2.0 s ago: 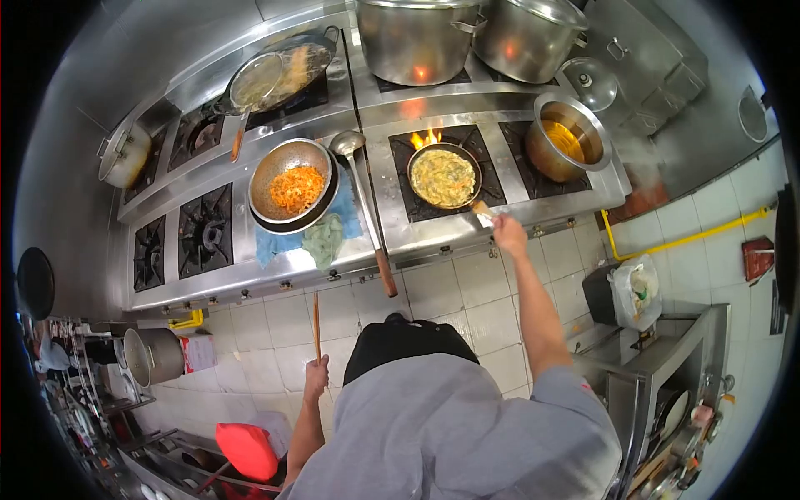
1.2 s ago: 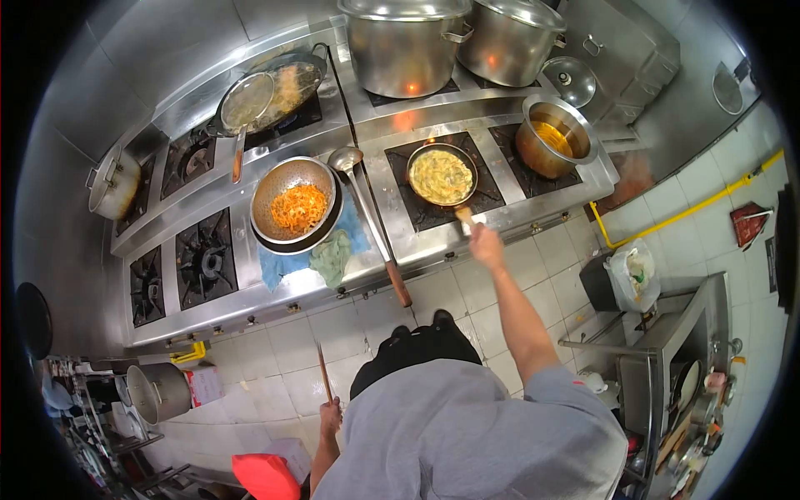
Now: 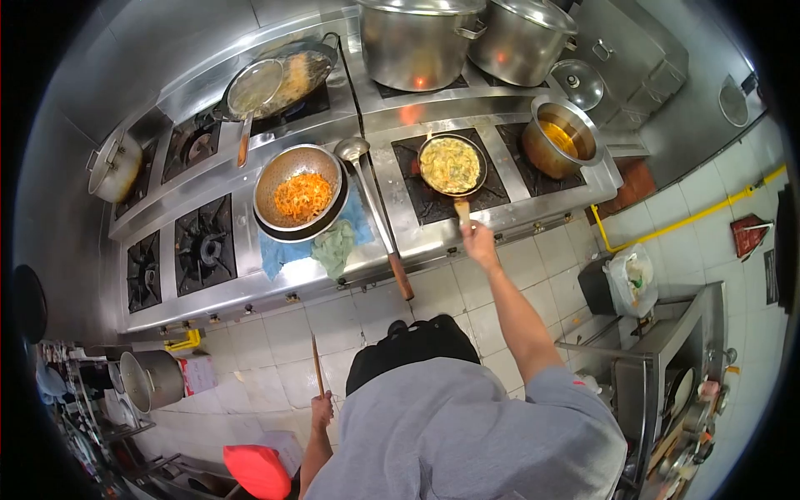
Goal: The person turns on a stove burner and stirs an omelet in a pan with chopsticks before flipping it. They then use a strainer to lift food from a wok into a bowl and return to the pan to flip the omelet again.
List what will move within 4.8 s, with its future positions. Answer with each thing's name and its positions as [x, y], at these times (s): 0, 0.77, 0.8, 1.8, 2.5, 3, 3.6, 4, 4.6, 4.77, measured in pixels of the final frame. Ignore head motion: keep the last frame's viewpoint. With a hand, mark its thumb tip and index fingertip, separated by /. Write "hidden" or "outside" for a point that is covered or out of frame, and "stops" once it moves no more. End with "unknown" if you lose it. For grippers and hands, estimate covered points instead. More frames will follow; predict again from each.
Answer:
mesh strainer with wooden handle: [255, 87] [255, 87] [255, 87] [255, 87] [283, 32] [279, 44] [261, 54] [303, 59] [269, 55] [255, 67]
long wooden chopstick: [318, 369] [363, 365] [369, 366] [298, 402] [273, 407] [263, 392] [276, 401] [270, 389] [278, 402] [278, 402]
long wooden chopstick: [319, 369] [365, 364] [372, 364] [300, 401] [275, 405] [264, 390] [277, 399] [271, 387] [280, 400] [279, 400]
left hand: [329, 390]/[329, 400] [383, 388]/[383, 396] [389, 388]/[389, 396] [319, 417]/[322, 426] [291, 418]/[293, 427] [282, 404]/[285, 414] [294, 413]/[296, 422] [287, 403]/[289, 412] [296, 417]/[298, 424] [296, 417]/[297, 423]
right hand: [464, 224]/[467, 224] [470, 356]/[472, 362] [472, 358]/[472, 365] [243, 176]/[253, 178] [284, 95]/[284, 100] [291, 73]/[296, 68] [294, 85]/[300, 83] [298, 124]/[304, 123] [246, 123]/[246, 126] [229, 129]/[228, 131]

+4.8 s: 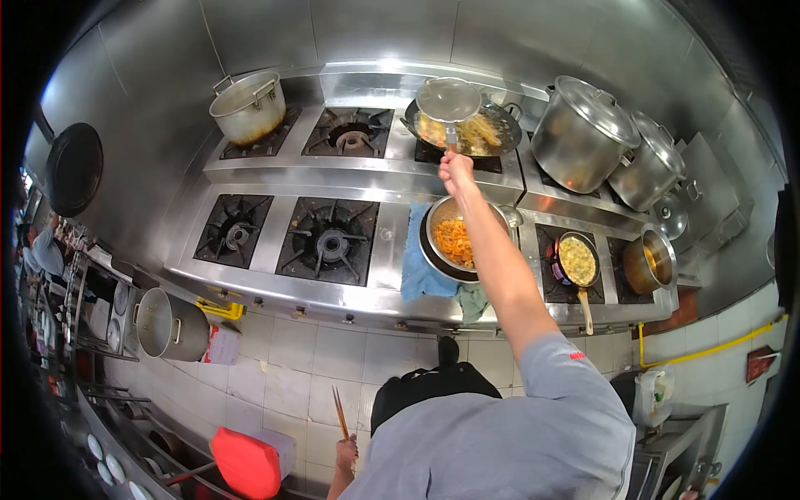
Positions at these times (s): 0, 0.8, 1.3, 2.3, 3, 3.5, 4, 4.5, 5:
mesh strainer with wooden handle: [449, 100] [444, 117] stops
long wooden chopstick: [340, 416] [332, 421] [347, 396] [437, 404] [432, 392] [433, 387] [431, 391] [429, 388] [423, 390]
long wooden chopstick: [342, 415] [335, 419] [349, 396] [440, 405] [434, 392] [435, 387] [433, 392] [431, 389] [425, 391]
left hand: [354, 436]/[354, 442] [347, 440]/[348, 447] [353, 418]/[348, 427] [439, 428]/[434, 438] [433, 414]/[426, 424] [434, 409]/[428, 418] [431, 415]/[423, 424] [429, 412]/[422, 421] [424, 413]/[418, 422]
right hand: [447, 152]/[446, 154] [440, 174]/[435, 180] [468, 395]/[473, 390] [583, 316]/[577, 321] [589, 315]/[586, 319] [579, 314]/[573, 319] [576, 312]/[572, 317] [590, 312]/[589, 314] [606, 310]/[605, 314]

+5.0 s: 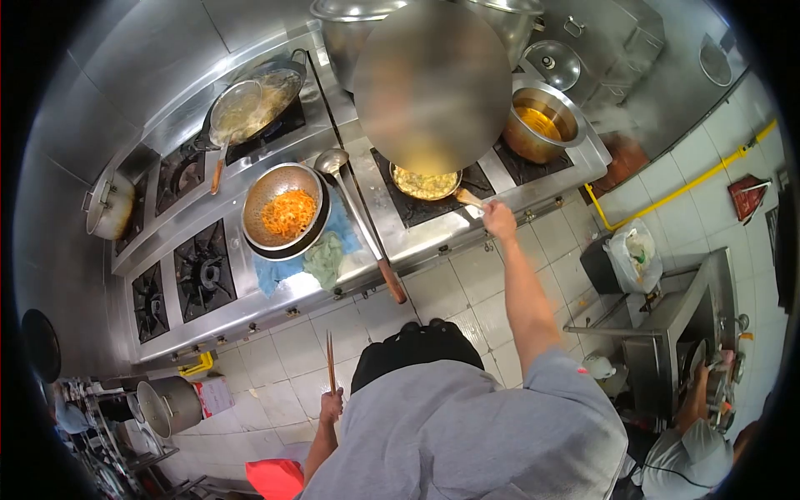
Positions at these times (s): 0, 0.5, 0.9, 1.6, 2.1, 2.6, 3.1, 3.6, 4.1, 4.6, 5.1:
small frying pan with wooden handle: [425, 181] [424, 176] [447, 169] [679, 246] [731, 210] [661, 238] [535, 213] [432, 169] stops
yellow omelet: [425, 182] [424, 177] [446, 168] [680, 245] [741, 203] [660, 238] [534, 213] [430, 170] stops
long wooden chopstick: [330, 366] [323, 338] [362, 305] [520, 278] [541, 272] [511, 294] [470, 288] [398, 272] [445, 231] [410, 180] [424, 160]
long wooden chopstick: [332, 366] [327, 337] [368, 304] [523, 279] [543, 274] [514, 295] [475, 287] [406, 270] [451, 223] [467, 130] [453, 125]
left hand: [342, 388]/[340, 398] [339, 369]/[335, 384] [371, 345]/[366, 359] [512, 323]/[509, 331] [535, 314]/[532, 322] [514, 330]/[512, 336] [478, 332]/[481, 334] [403, 319]/[413, 320] [443, 276]/[451, 279] [390, 218]/[391, 208] [409, 187]/[404, 179]
right hand: [486, 206]/[489, 210] [457, 217]/[456, 222] [467, 222]/[465, 239] [663, 281]/[656, 292] [721, 239]/[713, 245] [647, 279]/[639, 290] [562, 271]/[560, 283] [452, 221]/[453, 230] [446, 267]/[438, 268] [489, 127]/[485, 127] [457, 114]/[459, 119]

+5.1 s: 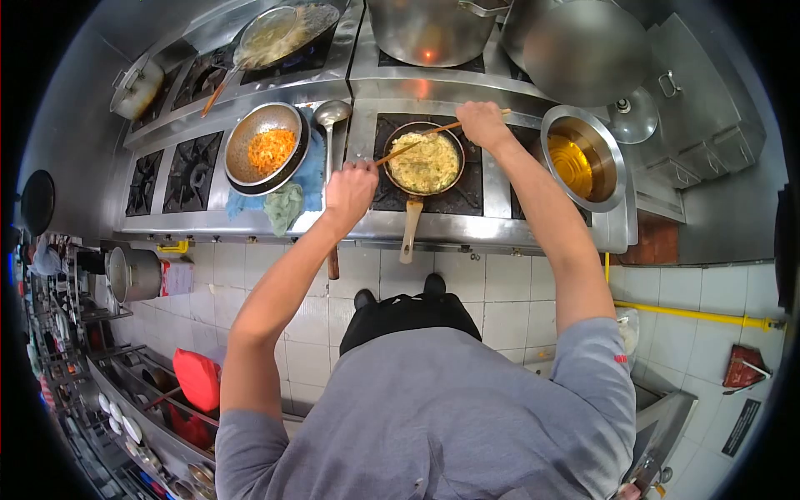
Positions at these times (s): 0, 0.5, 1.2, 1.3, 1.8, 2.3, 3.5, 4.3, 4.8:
long wooden chopstick: [395, 154] [396, 150] [378, 153] [376, 153] [373, 166] [371, 179] [380, 185] [375, 179] [385, 167]
long wooden chopstick: [455, 125] [467, 139] [436, 143] [435, 141] [433, 160] [433, 177] [463, 189] [467, 186] [468, 169]
left hand: [364, 178]/[366, 166] [373, 170]/[375, 157] [360, 175]/[361, 162] [358, 175]/[359, 162] [348, 185]/[347, 180] [343, 194]/[344, 194] [349, 196]/[348, 198] [342, 185]/[343, 188] [352, 177]/[352, 179]
right hand: [465, 116]/[466, 121] [478, 141]/[479, 145] [446, 149]/[448, 151] [447, 149]/[448, 151] [444, 165]/[444, 167] [445, 183]/[446, 185] [474, 190]/[474, 194] [481, 187]/[480, 189] [480, 173]/[479, 176]

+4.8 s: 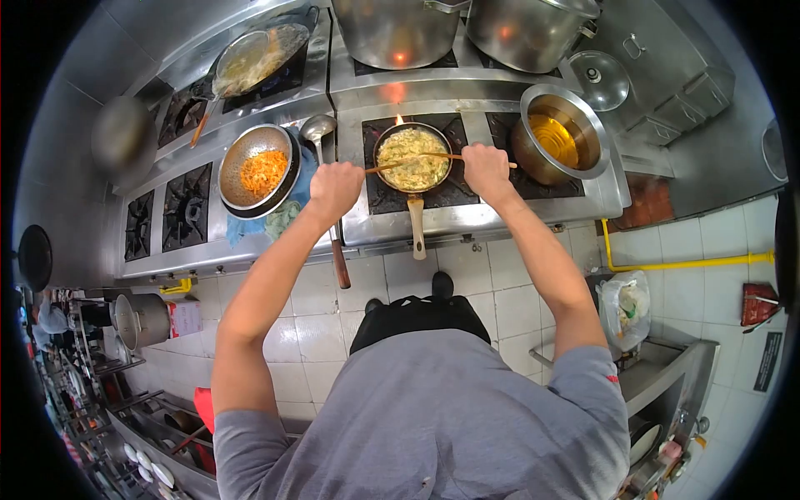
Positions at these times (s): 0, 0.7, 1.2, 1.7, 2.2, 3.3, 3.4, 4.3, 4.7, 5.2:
long wooden chopstick: [381, 167] [387, 156] [393, 158] [407, 165] [409, 173] [389, 184] [385, 185] [390, 165] [393, 152] [383, 150]
long wooden chopstick: [460, 157] [469, 158] [464, 143] [471, 150] [472, 153] [462, 156] [464, 155] [467, 150] [463, 141] [443, 138]
left hand: [351, 181]/[351, 184] [362, 173]/[366, 168] [371, 172]/[371, 174] [384, 180]/[383, 180] [387, 185]/[386, 186] [364, 195]/[363, 197] [357, 195]/[359, 195] [365, 177]/[365, 179] [373, 165]/[371, 167] [362, 167]/[362, 168]
right hand: [471, 159]/[471, 162] [479, 157]/[479, 159] [474, 144]/[473, 148] [483, 147]/[483, 150] [483, 144]/[483, 147] [468, 153]/[469, 156] [472, 151]/[473, 155] [474, 147]/[475, 151] [471, 141]/[473, 145] [451, 142]/[451, 142]

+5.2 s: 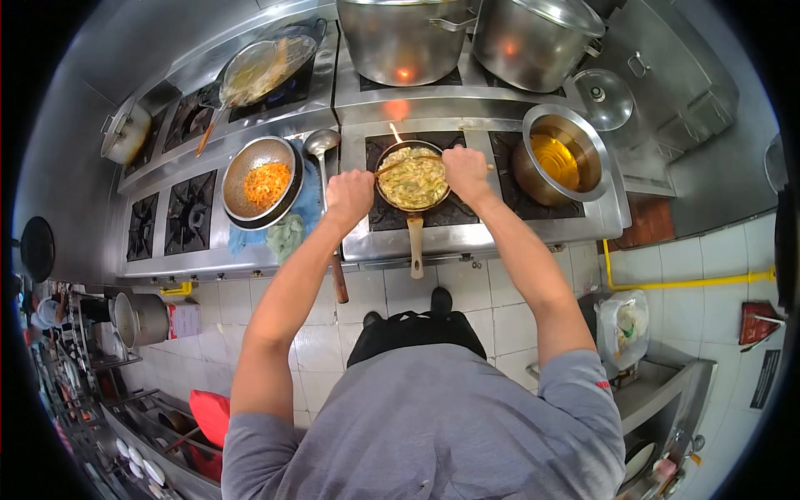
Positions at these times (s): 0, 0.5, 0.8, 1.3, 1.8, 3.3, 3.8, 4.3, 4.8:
long wooden chopstick: [384, 170] [371, 175] [362, 174] [371, 168] [378, 165] [361, 185] [366, 198] [376, 177] [374, 176]
long wooden chopstick: [444, 159] [429, 160] [430, 159] [444, 155] [461, 155] [433, 167] [434, 187] [440, 177] [441, 164]
left hand: [363, 186]/[363, 187] [352, 192]/[352, 192] [342, 192]/[342, 195] [350, 188]/[350, 187] [353, 180]/[359, 176] [340, 199]/[338, 204] [339, 210]/[339, 211] [358, 188]/[356, 191] [349, 192]/[350, 191]
right hand: [452, 163]/[451, 163] [438, 161]/[438, 163] [439, 162]/[439, 162] [451, 156]/[451, 159] [469, 154]/[470, 157] [442, 167]/[443, 168] [446, 190]/[444, 191] [449, 175]/[450, 177] [452, 164]/[452, 165]

